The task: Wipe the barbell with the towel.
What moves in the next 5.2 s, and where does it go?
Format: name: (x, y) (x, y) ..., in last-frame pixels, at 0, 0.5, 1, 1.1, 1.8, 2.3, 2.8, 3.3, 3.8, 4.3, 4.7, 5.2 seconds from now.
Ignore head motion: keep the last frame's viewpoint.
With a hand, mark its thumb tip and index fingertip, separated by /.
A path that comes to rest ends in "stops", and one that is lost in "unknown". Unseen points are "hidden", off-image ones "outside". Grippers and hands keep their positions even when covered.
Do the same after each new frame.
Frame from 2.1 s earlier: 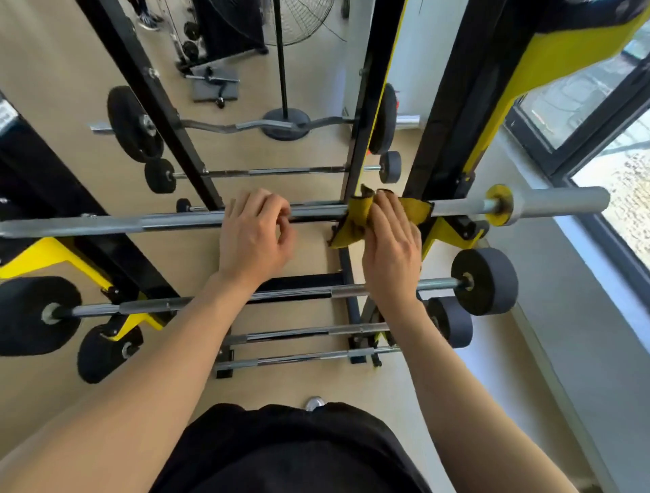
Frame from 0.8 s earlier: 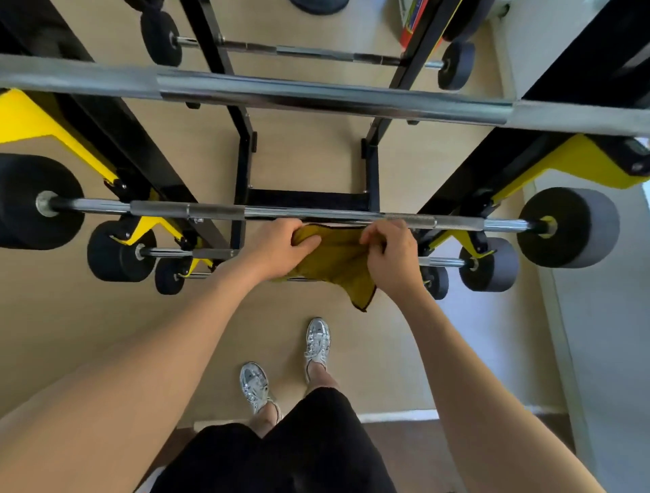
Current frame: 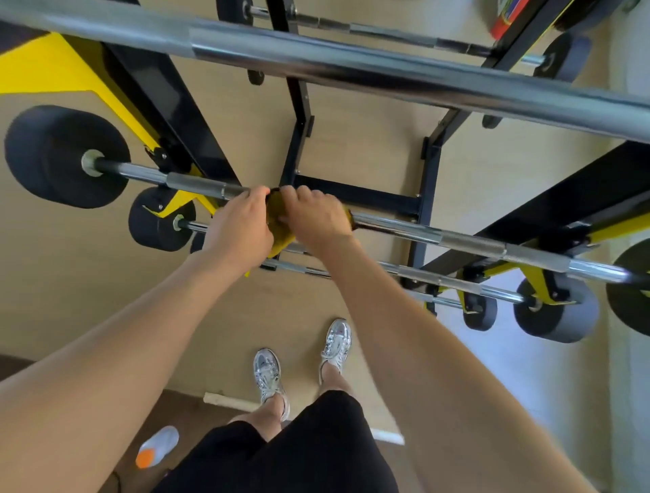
yellow towel: (289, 218) (406, 237) (392, 235) (428, 240) (441, 251) (455, 254) (512, 257) (567, 263) (612, 268) outside outside (632, 304)
left hand: (262, 220)/(267, 189) (246, 227)/(269, 194) (257, 229)/(265, 200) (257, 230)/(267, 205) (278, 254)/(280, 198) (395, 268)/(422, 227) (401, 255)/(413, 237) (469, 274)/(466, 243) (518, 287)/(515, 275) (521, 286)/(518, 270) (513, 280)/(522, 256) (521, 282)/(516, 267)
right hand: (285, 214)/(290, 194) (384, 249)/(390, 216) (386, 245)/(384, 216) (422, 250)/(426, 225) (431, 268)/(432, 222) (437, 259)/(449, 227) (494, 261)/(499, 238) (590, 267)/(571, 246) (602, 268)/(588, 270) (608, 288)/(596, 257) outside (624, 287)/outside

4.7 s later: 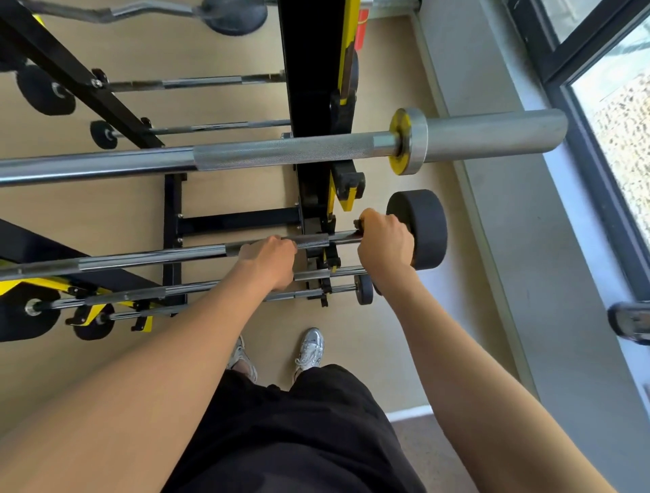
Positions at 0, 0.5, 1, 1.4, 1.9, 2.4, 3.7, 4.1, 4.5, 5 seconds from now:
yellow towel: (374, 230) (353, 257) (361, 260) (360, 253) (362, 237) (364, 255) (416, 198) (427, 252) (360, 217) (361, 229)
left hand: (283, 266)/(294, 244) (288, 265)/(289, 254) (284, 266)/(290, 249) (284, 266)/(291, 250) (284, 264)/(288, 256) (285, 268)/(289, 254) (288, 268)/(292, 267) (306, 270)/(304, 261) (298, 269)/(296, 264) (273, 271)/(293, 238)
right hand: (370, 234)/(369, 224) (342, 247)/(367, 230) (361, 241)/(374, 235) (373, 214)/(375, 206) (370, 233)/(373, 203) (370, 259)/(366, 221) (412, 218)/(416, 196) (380, 281)/(402, 270) (383, 228)/(393, 186) (371, 253)/(375, 232)

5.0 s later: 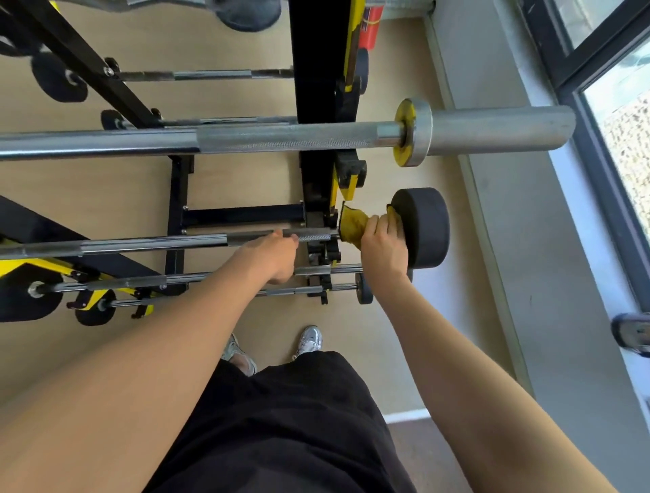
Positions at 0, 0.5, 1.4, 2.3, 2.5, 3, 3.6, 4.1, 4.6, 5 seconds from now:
yellow towel: (364, 225) (296, 229) (218, 243) (152, 247) (51, 250) outside outside outside outside outside
left hand: (273, 261)/(295, 230) (248, 250)/(264, 240) (54, 257)/(62, 268) outside/(19, 259) outside outside outside outside outside outside
right hand: (373, 249)/(378, 228) (284, 249)/(281, 234) (204, 249)/(218, 233) (128, 264)/(130, 237) (5, 272)/(4, 240) outside outside outside outside outside

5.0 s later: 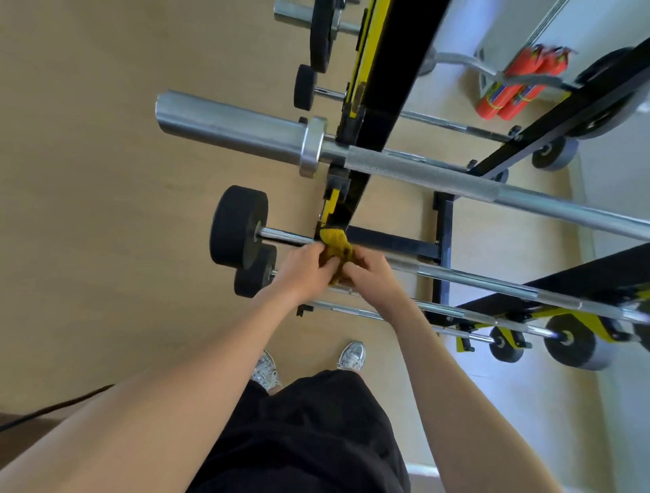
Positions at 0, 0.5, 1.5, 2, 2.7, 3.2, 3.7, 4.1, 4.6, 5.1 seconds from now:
yellow towel: (336, 251) (383, 276) (411, 262) (396, 263) (382, 273) (382, 268) (391, 265) (388, 262) (384, 266) (384, 270)
left hand: (338, 257)/(336, 260) (357, 256)/(350, 248) (403, 256)/(377, 214) (368, 276)/(367, 249) (342, 289)/(346, 241) (344, 288)/(346, 242) (343, 291)/(347, 242) (347, 290)/(347, 241) (345, 291)/(347, 244) (341, 289)/(347, 242)
right hand: (342, 268)/(336, 266) (404, 267)/(418, 263) (430, 258)/(440, 239) (398, 287)/(397, 256) (373, 255)/(387, 263) (384, 275)/(388, 252) (386, 247)/(393, 261) (380, 281)/(387, 250) (383, 237)/(386, 256) (376, 255)/(381, 258)

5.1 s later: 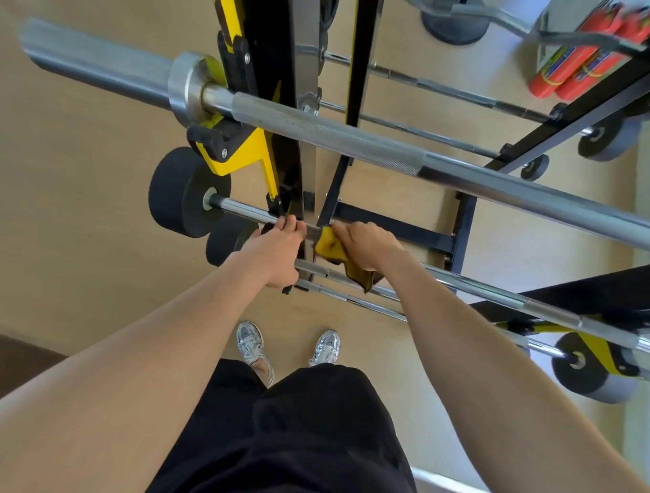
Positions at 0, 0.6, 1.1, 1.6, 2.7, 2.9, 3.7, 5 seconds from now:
yellow towel: (343, 254) (334, 251) (297, 227) (297, 226) (477, 297) (520, 318) (510, 295) (548, 295)
left hand: (287, 269)/(302, 218) (277, 258)/(296, 219) (250, 257)/(259, 212) (246, 253)/(259, 210) (426, 292)/(437, 283) (443, 307)/(480, 279) (463, 307)/(481, 279) (479, 316)/(473, 290)
right hand: (334, 236)/(344, 240) (324, 222)/(333, 228) (289, 227)/(301, 218) (303, 250)/(299, 215) (498, 302)/(498, 282) (533, 330)/(537, 293) (522, 279)/(526, 305) (512, 309)/(511, 289)

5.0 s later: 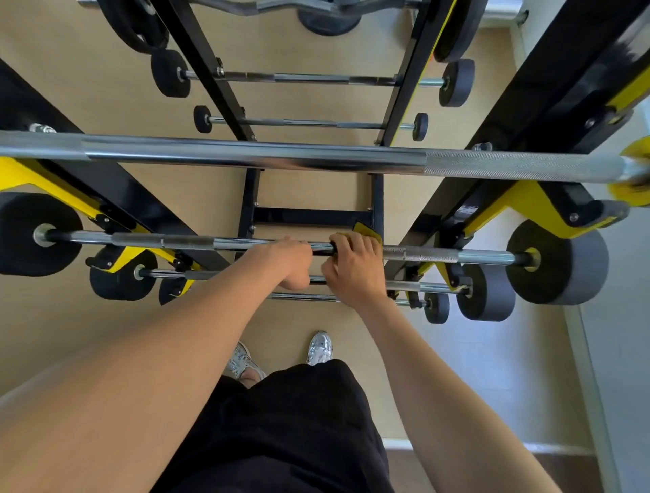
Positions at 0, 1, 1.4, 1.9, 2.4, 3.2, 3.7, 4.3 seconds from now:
yellow towel: (364, 236) (367, 243) (359, 248) (362, 254) (430, 255) (416, 270) (393, 270) (371, 270)
left hand: (300, 272)/(303, 251) (315, 257)/(319, 245) (314, 256)/(317, 248) stops
right hand: (334, 258)/(335, 240) (365, 264)/(355, 236) (359, 264)/(350, 240) (364, 270)/(357, 244) (422, 265)/(423, 245) (420, 272)/(429, 275) (402, 270)/(401, 257) (373, 271)/(367, 260)

